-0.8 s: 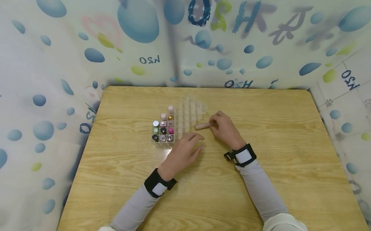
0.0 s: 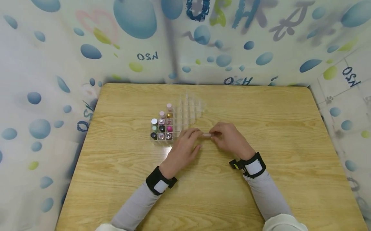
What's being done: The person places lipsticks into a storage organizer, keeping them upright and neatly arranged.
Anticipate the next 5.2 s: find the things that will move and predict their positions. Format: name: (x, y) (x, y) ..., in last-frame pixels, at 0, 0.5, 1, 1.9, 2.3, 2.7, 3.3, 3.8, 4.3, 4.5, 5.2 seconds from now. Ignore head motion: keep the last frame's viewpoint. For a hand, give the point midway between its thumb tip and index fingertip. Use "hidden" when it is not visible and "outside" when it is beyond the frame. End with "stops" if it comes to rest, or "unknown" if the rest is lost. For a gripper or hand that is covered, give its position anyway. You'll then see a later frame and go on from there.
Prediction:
beige-pink lipstick tube: (206, 135) (204, 140) (203, 141) (202, 137) (201, 136) (197, 135) (193, 135) (189, 132) (181, 121) (179, 118) (176, 107)
left hand: (199, 139) (200, 142) (200, 143) (199, 139) (199, 137) (195, 137) (191, 135) (188, 132) (179, 117) (176, 114) (172, 103)
right hand: (207, 136) (205, 141) (201, 141) (197, 142) (197, 143) (195, 138) (196, 110) stops

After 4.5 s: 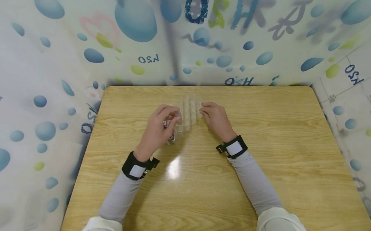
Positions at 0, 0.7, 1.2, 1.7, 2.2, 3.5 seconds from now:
beige-pink lipstick tube: (179, 119) (176, 108) (177, 102) (176, 99) (177, 102) (179, 107)
left hand: (176, 115) (173, 104) (173, 98) (173, 95) (174, 97) (174, 104)

